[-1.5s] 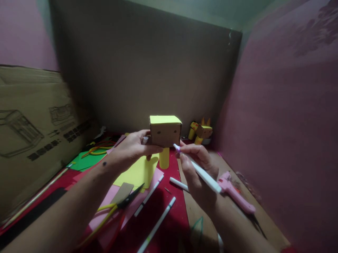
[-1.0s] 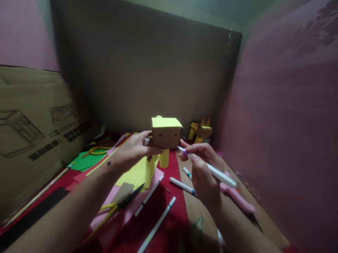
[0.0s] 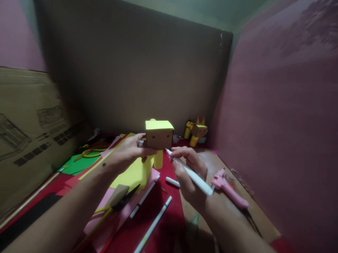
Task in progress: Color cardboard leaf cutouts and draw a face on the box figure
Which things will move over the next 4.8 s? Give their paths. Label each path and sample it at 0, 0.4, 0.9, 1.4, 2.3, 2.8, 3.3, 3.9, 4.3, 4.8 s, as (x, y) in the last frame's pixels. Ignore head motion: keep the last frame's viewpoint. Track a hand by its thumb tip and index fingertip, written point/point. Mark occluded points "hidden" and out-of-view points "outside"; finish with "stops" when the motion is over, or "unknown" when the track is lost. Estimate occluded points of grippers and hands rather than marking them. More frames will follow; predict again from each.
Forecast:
cardboard box figure with yellow top and legs: (159, 138) (159, 137) (159, 137) (159, 138) (160, 140) (166, 148) (165, 148) (167, 149) stops
white marker with purple band: (189, 172) (187, 172) (184, 171) (188, 168) (199, 163) (209, 175) (205, 177) (200, 182) (199, 182) (202, 180)
left hand: (157, 153)/(155, 144) (159, 151)/(156, 143) (159, 152)/(156, 143) (159, 151)/(156, 143) (159, 154)/(158, 141) (165, 162)/(162, 148) stops
right hand: (175, 163)/(172, 160) (173, 162)/(170, 160) (171, 162)/(168, 160) (174, 159)/(172, 157) (185, 153)/(182, 151) (197, 163)/(193, 165) (193, 167)/(190, 167) (189, 172)/(185, 172) (188, 172)/(185, 172) (189, 170)/(186, 169)

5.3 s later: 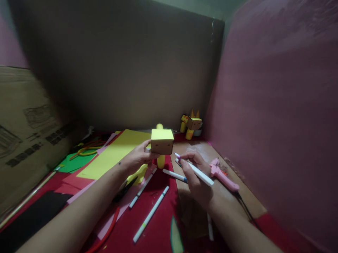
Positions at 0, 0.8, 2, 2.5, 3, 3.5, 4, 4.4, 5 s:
white marker with purple band: (194, 169) (194, 169) (195, 163) (186, 163) (180, 171) (174, 177) (177, 176) (166, 165) (156, 186)
small white marker cap: hidden hidden (136, 143) (141, 167) (150, 177) hidden hidden hidden hidden
left hand: (161, 156)/(158, 143) (160, 155)/(159, 142) (140, 147)/(141, 139) (146, 174)/(141, 174) (155, 184)/(150, 190) (162, 182)/(161, 193) (164, 182)/(165, 176) (152, 176)/(153, 177) (150, 198)/(148, 198)
right hand: (182, 161)/(179, 160) (182, 161)/(179, 160) (182, 157)/(184, 156) (181, 160)/(180, 162) (173, 170)/(173, 172) (165, 175)/(168, 180) (168, 175)/(169, 180) (171, 164)/(169, 162) (188, 166)/(188, 166)

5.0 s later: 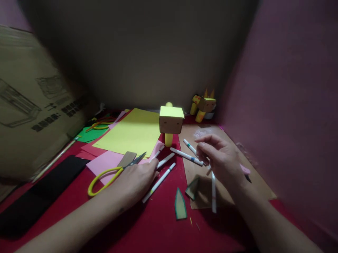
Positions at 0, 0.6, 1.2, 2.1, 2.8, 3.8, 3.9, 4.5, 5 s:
cardboard box figure with yellow top and legs: (171, 122) (171, 122) (171, 122) (171, 122) (171, 122) (171, 122) (170, 121) (172, 112) (180, 115)
white marker with pink tip: (156, 154) (156, 154) (155, 156) (172, 161) (191, 164) (199, 129) (196, 129) (209, 125) (205, 151)
left hand: (156, 171)/(154, 171) (148, 164)/(146, 168) (148, 161)/(146, 163) (172, 181)/(166, 172) (170, 173)/(166, 182) (157, 129)/(159, 114) unknown
right hand: (197, 145)/(197, 144) (202, 145)/(202, 144) (197, 152)/(193, 152) (171, 174)/(161, 163) (180, 159)/(179, 167) (182, 129)/(191, 121) (180, 130)/(188, 121) (194, 121)/(197, 115) (190, 138)/(186, 131)

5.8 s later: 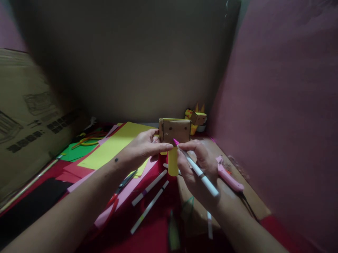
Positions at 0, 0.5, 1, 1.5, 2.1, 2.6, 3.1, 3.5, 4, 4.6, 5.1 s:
white marker with pink tip: (196, 167) (197, 167) (197, 169) (198, 165) (206, 169) (206, 167) stops

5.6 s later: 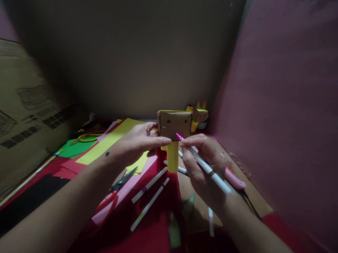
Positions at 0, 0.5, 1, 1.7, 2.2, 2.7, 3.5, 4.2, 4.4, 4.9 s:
white marker with pink tip: (204, 164) (207, 163) (207, 165) (208, 166) (205, 166) (207, 163) (213, 164) stops
right hand: (185, 149)/(183, 148) (186, 148)/(184, 147) (187, 148)/(185, 149) (188, 150)/(185, 149) (187, 149)/(185, 149) (187, 148)/(186, 146) (191, 147)/(192, 147) stops

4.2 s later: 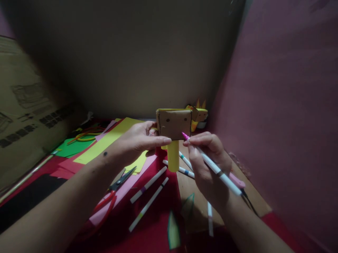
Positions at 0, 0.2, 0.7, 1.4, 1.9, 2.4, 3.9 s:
white marker with pink tip: (212, 164) (211, 162) (212, 164) (212, 164) (211, 164) (213, 164) (199, 173)
right hand: (190, 147)/(190, 147) (190, 145)/(190, 145) (191, 147)/(190, 147) (192, 146)/(191, 146) (190, 148)/(190, 148) (192, 145)/(193, 146) (180, 158)/(177, 152)

